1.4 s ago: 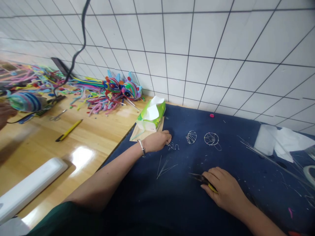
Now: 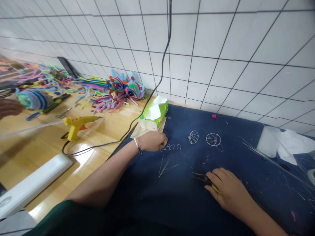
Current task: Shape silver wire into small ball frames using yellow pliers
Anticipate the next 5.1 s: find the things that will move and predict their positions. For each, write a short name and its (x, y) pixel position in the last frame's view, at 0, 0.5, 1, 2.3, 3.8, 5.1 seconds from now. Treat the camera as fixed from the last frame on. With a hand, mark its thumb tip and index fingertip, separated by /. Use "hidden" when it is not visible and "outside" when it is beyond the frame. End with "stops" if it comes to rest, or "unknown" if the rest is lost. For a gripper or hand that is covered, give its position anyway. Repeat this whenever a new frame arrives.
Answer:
yellow-handled pliers: (205, 179) (206, 179) (210, 185) (204, 186) (212, 157) (218, 147)
small bent wire piece: hidden hidden hidden (168, 143) (201, 145) (207, 136)
left hand: (162, 145)/(163, 147) (163, 146)/(164, 148) (172, 143)/(175, 146) (164, 141)/(168, 144) (197, 142)/(200, 145) (192, 138)/(190, 138)
right hand: (210, 185)/(207, 176) (211, 188)/(207, 177) (216, 194)/(207, 181) (211, 195)/(202, 182) (212, 162)/(211, 160) (219, 153)/(218, 148)

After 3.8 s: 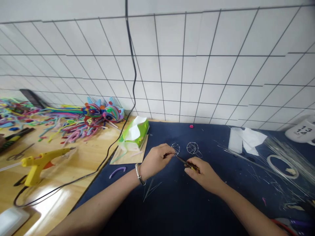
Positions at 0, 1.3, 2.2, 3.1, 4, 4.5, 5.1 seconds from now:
yellow-handled pliers: (188, 164) (193, 153) (192, 155) stops
silver wire ball frame: (176, 148) (175, 151) (175, 157) stops
small bent wire piece: (176, 155) (183, 146) (181, 147) stops
left hand: (172, 154)/(176, 155) (171, 150)/(170, 151) (168, 155)/(175, 152) (171, 154)/(173, 155) (170, 156)/(171, 153) (170, 153)/(171, 148) (169, 155)/(169, 157)
right hand: (188, 169)/(187, 168) (194, 159)/(194, 155) (192, 160)/(192, 156) (192, 159)/(192, 155) (191, 160)/(191, 156) stops

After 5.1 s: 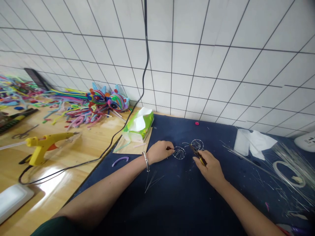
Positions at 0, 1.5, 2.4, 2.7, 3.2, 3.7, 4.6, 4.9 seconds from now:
silver wire ball frame: (179, 153) (186, 162) (179, 157) (179, 154) (179, 150) (179, 152) (178, 153) (179, 150)
left hand: (173, 151)/(174, 152) (186, 160)/(187, 154) (179, 151)/(179, 151) (178, 149)/(178, 149) (178, 147)/(178, 145) (177, 148)/(180, 146) (176, 149)/(177, 150) (177, 147)/(177, 145)

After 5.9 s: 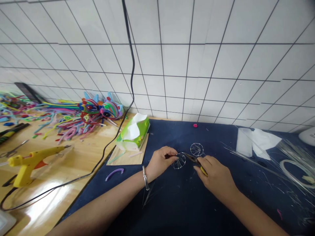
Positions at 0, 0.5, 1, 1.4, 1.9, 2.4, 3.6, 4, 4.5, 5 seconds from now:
yellow-handled pliers: (197, 161) (197, 161) (198, 159) (197, 159) (196, 160) (192, 166) (201, 158) (201, 158) (200, 159) (199, 160)
silver wire ball frame: (179, 161) (178, 162) (176, 159) (173, 156) (174, 156) (172, 150) (176, 147) (176, 147) (175, 148) (174, 151)
small bent wire piece: (181, 154) (182, 153) (185, 150) (185, 149) (184, 149) (178, 156) (190, 146) (189, 146) (188, 147) (187, 148)
left hand: (176, 158)/(177, 155) (176, 157)/(177, 156) (175, 154)/(175, 154) (171, 151)/(172, 150) (169, 154)/(172, 155) (167, 147)/(168, 148) (166, 150)/(170, 148) (166, 150)/(169, 149) (167, 150)/(171, 149) (164, 149)/(170, 150)
right hand: (198, 166)/(198, 161) (199, 166)/(198, 160) (198, 164)/(196, 158) (197, 164)/(196, 160) (196, 165)/(195, 161) (192, 171)/(190, 167) (199, 165)/(197, 160) (199, 165)/(197, 160) (198, 165)/(196, 161) (197, 166)/(195, 161)

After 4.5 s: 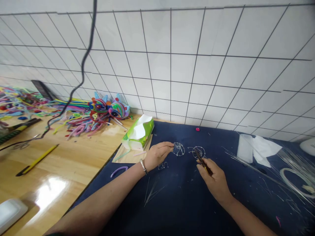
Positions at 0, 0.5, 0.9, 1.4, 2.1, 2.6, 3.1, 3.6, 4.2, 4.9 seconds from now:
yellow-handled pliers: (202, 161) (201, 162) (199, 162) (185, 179) (187, 173) stops
silver wire ball frame: (179, 149) (176, 153) (177, 153) (176, 154) (175, 153) (176, 156) (177, 156) (185, 167) (187, 169) (182, 183)
small bent wire piece: (190, 149) (189, 150) (188, 150) (171, 175) (171, 177) (171, 177) (171, 177) (171, 177) hidden hidden
left hand: (171, 151)/(174, 150) (168, 150)/(173, 151) (171, 151)/(171, 151) (170, 151)/(169, 152) (169, 152)/(168, 151) (169, 153)/(169, 153) (169, 152)/(171, 153) (179, 163)/(179, 162) (182, 173)/(182, 172) (176, 182)/(176, 184)
right hand: (200, 166)/(198, 163) (199, 167)/(197, 163) (198, 168)/(196, 163) (186, 184)/(189, 187) (189, 179)/(188, 172) (183, 183)/(187, 171) (190, 174)/(188, 167) (193, 170)/(191, 166) (195, 173)/(191, 168) (196, 174)/(188, 174)

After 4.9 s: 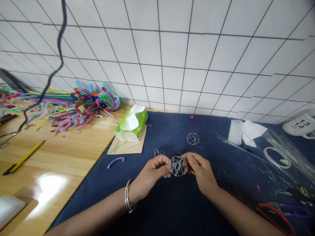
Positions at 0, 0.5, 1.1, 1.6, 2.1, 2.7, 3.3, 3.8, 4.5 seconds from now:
silver wire ball frame: (178, 166) (178, 166) (177, 165) (178, 165) (178, 169) (171, 155) (172, 162) (171, 164) (177, 170)
left hand: (172, 166)/(172, 167) (171, 165)/(171, 167) (171, 166)/(170, 167) (172, 167)/(170, 167) (172, 172)/(174, 170) (169, 165)/(167, 165) (170, 172)/(173, 170) (168, 162)/(168, 163) (171, 166)/(172, 164)
right hand: (190, 157)/(183, 157) (189, 157)/(183, 158) (188, 158)/(183, 158) (187, 157)/(182, 156) (184, 159)/(180, 158) (185, 159)/(183, 158) (178, 168)/(176, 159) (181, 164)/(177, 159) (186, 159)/(183, 152)

